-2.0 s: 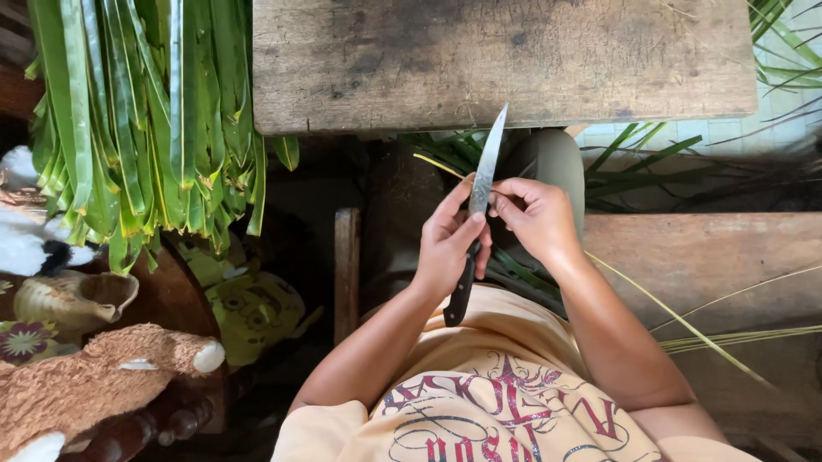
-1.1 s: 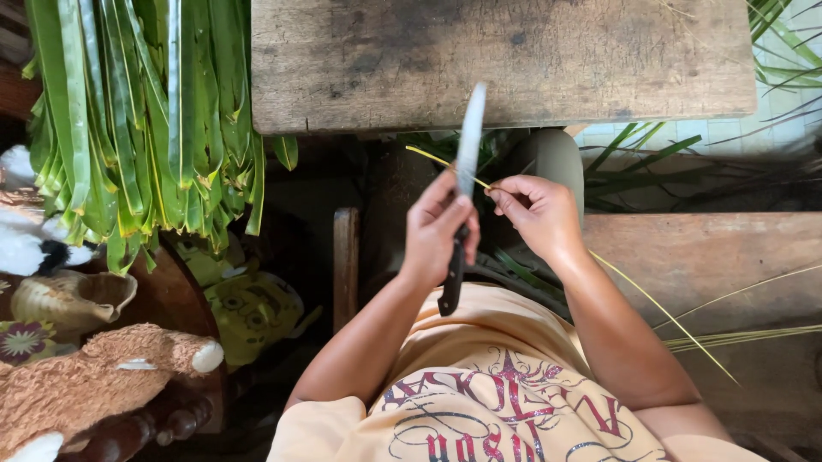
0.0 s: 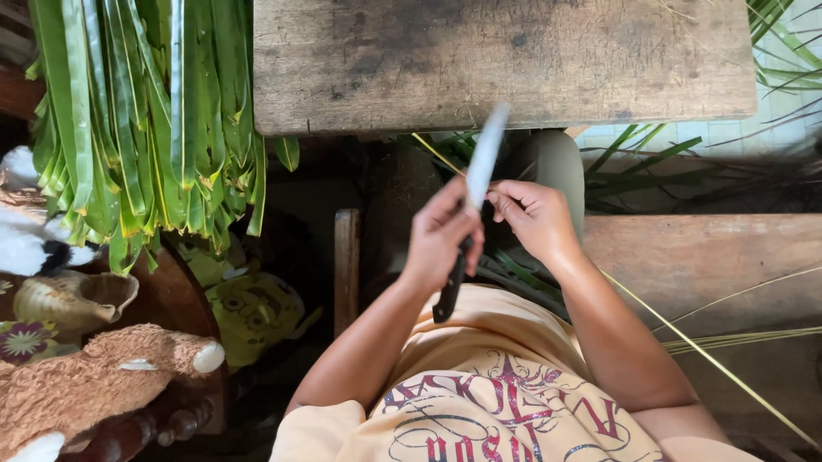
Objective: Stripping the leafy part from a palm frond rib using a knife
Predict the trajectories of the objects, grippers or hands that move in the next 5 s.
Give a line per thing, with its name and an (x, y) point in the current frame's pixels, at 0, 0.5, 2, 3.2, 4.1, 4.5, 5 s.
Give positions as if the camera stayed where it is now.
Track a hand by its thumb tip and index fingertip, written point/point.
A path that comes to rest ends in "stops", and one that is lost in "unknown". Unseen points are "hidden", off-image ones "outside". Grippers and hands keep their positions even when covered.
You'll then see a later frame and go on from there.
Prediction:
black-handled kitchen knife: (471, 209) (429, 187) (449, 192) (484, 216) (459, 194) (457, 195) (430, 182)
thin yellow-green palm rib: (614, 281) (614, 281) (602, 255) (589, 243) (566, 227) (556, 220) (565, 229)
left hand: (475, 211)/(474, 173) (433, 188)/(412, 151) (452, 195)/(442, 160) (486, 218)/(480, 179) (463, 195)/(452, 162) (461, 195)/(449, 155) (432, 181)/(421, 150)
right hand: (494, 191)/(484, 195) (496, 196)/(483, 194) (500, 197)/(491, 189) (498, 195)/(496, 189) (480, 181)/(473, 175) (468, 169)/(462, 165) (468, 173)/(464, 170)

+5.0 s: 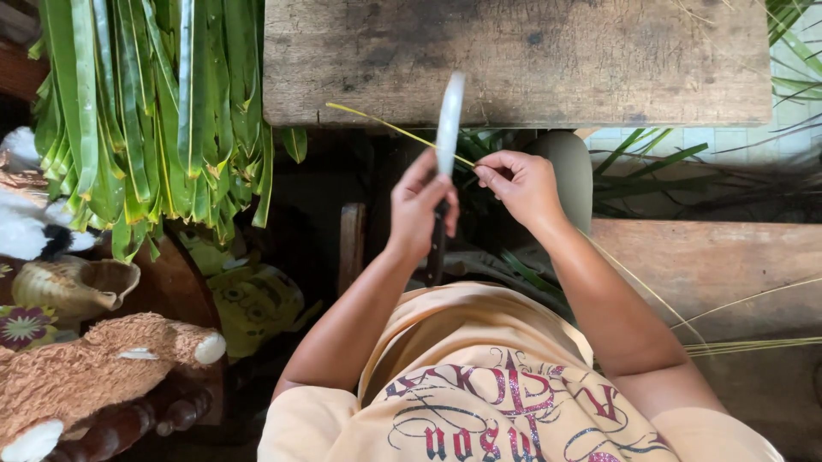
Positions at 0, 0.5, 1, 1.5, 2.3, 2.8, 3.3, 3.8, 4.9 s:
black-handled kitchen knife: (443, 178) (446, 177) (475, 197) (473, 198) (461, 190) (463, 192) (465, 188) (459, 191) (469, 198)
thin yellow-green palm rib: (579, 231) (549, 209) (548, 213) (544, 211) (550, 221) (545, 218) (547, 215) stops
left hand: (445, 177)/(435, 145) (450, 179)/(437, 143) (478, 199)/(472, 161) (477, 201)/(468, 160) (463, 190)/(455, 155) (465, 191)/(459, 154) (466, 188)/(463, 156) (464, 191)/(457, 153) (472, 198)/(466, 162)

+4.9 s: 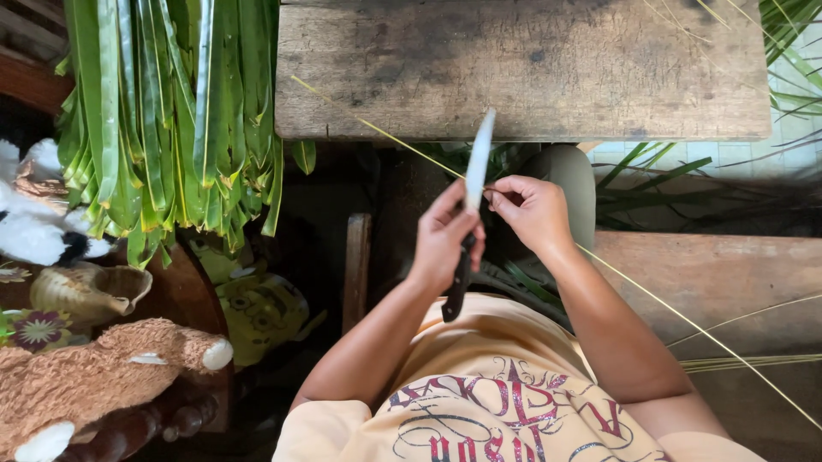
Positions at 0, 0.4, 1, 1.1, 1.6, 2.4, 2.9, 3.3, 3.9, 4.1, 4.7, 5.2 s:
black-handled kitchen knife: (471, 212) (474, 216) (444, 199) (465, 208) (478, 213) (464, 203) (484, 218) (482, 216) (469, 204) (487, 221) (475, 213) (487, 223)
thin yellow-green palm rib: (546, 225) (541, 225) (537, 220) (536, 217) (529, 210) (524, 207) (509, 202) (508, 200) (502, 198) (505, 202) (502, 195) (509, 200)
left hand: (474, 211)/(469, 177) (479, 215)/(473, 181) (449, 200)/(428, 163) (469, 211)/(453, 170) (483, 214)/(471, 170) (468, 203)/(453, 164) (489, 215)/(482, 179) (483, 212)/(479, 180) (474, 202)/(465, 172) (493, 217)/(487, 185) (480, 208)/(478, 178) (493, 220)/(491, 189)
right hand: (492, 194)/(487, 190) (490, 197)/(487, 191) (494, 193)/(490, 187) (494, 193)/(489, 186) (499, 193)/(494, 189) (503, 191)/(495, 188) (501, 198)/(492, 195) (504, 198)/(493, 197) (507, 203)/(499, 202) (505, 203)/(498, 202) stops

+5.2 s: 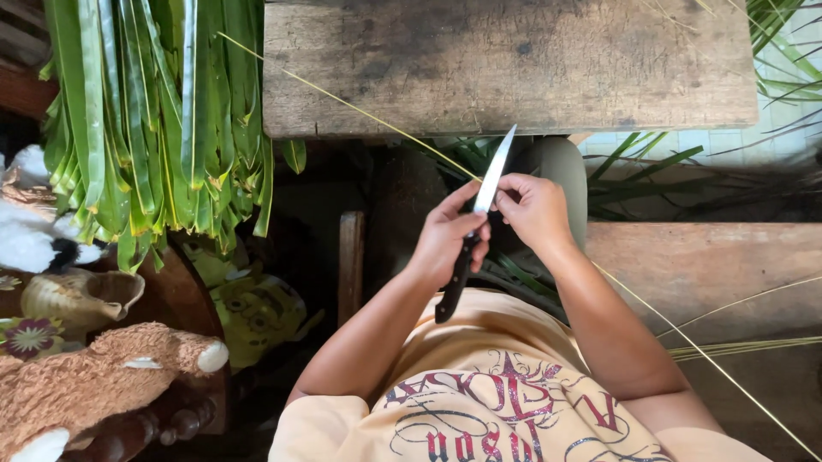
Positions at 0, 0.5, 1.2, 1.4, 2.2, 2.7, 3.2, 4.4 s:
black-handled kitchen knife: (478, 218) (453, 201) (448, 198) (477, 214) (481, 213) (442, 191) (480, 212) (447, 192)
left hand: (484, 214)/(481, 183) (459, 193)/(454, 167) (454, 191)/(447, 160) (484, 211)/(481, 181) (487, 208)/(485, 182) (449, 185)/(438, 154) (485, 209)/(480, 175) (451, 186)/(434, 155)

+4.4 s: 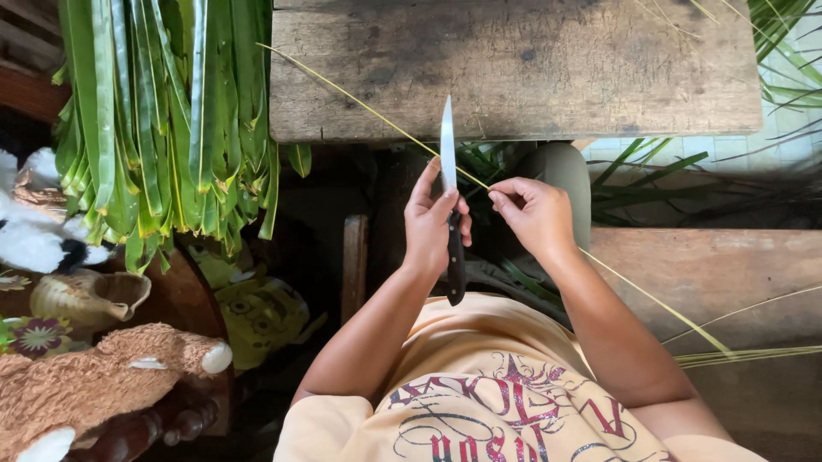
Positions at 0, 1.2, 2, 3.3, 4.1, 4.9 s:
black-handled kitchen knife: (451, 196) (480, 217) (465, 204) (485, 215) (476, 207) (476, 209)
left hand: (455, 191)/(438, 160) (487, 212)/(482, 181) (470, 199)/(466, 173) (491, 211)/(489, 181) (483, 202)/(476, 170) (482, 206)/(479, 177)
right hand: (497, 195)/(491, 190) (502, 199)/(494, 201) (505, 208)/(497, 205) (508, 201)/(501, 195) (512, 198)/(506, 193) (512, 200)/(501, 201)

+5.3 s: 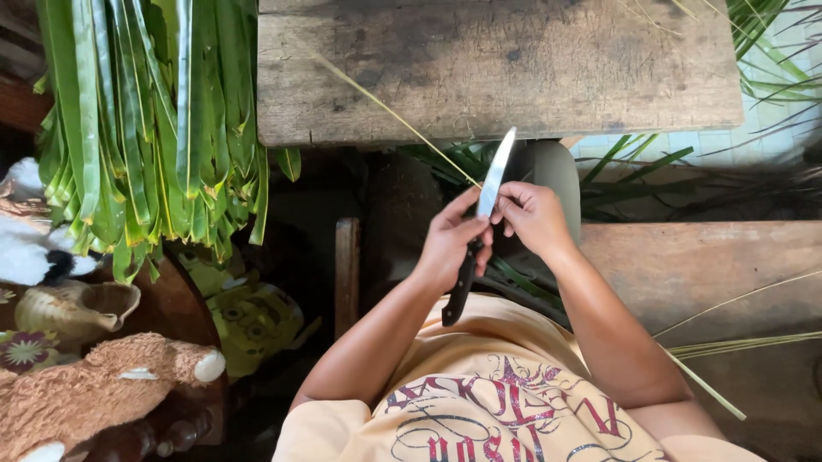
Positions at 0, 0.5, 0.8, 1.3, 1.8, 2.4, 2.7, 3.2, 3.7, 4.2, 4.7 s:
black-handled kitchen knife: (482, 222) (455, 205) (453, 203) (468, 207) (446, 189) (463, 199) (478, 205) stops
thin yellow-green palm rib: (477, 185) (447, 167) (468, 187) (481, 190) (481, 187) (487, 182) (495, 181) (496, 186) (516, 201) (536, 211) (582, 237)
left hand: (486, 218)/(483, 185) (461, 198)/(458, 172) (459, 198)/(455, 173) (471, 204)/(463, 176) (449, 183)/(444, 156) (470, 194)/(464, 166) (485, 202)/(476, 170) (482, 202)/(473, 172) (483, 207)/(476, 175) stops
right hand: (501, 200)/(489, 203) (492, 202)/(485, 200) (495, 208)/(488, 203) (489, 193)/(479, 188) (499, 199)/(491, 191) (499, 190)/(489, 183) (496, 183)/(487, 176) (493, 183)/(484, 178) (491, 185)/(483, 180) stops

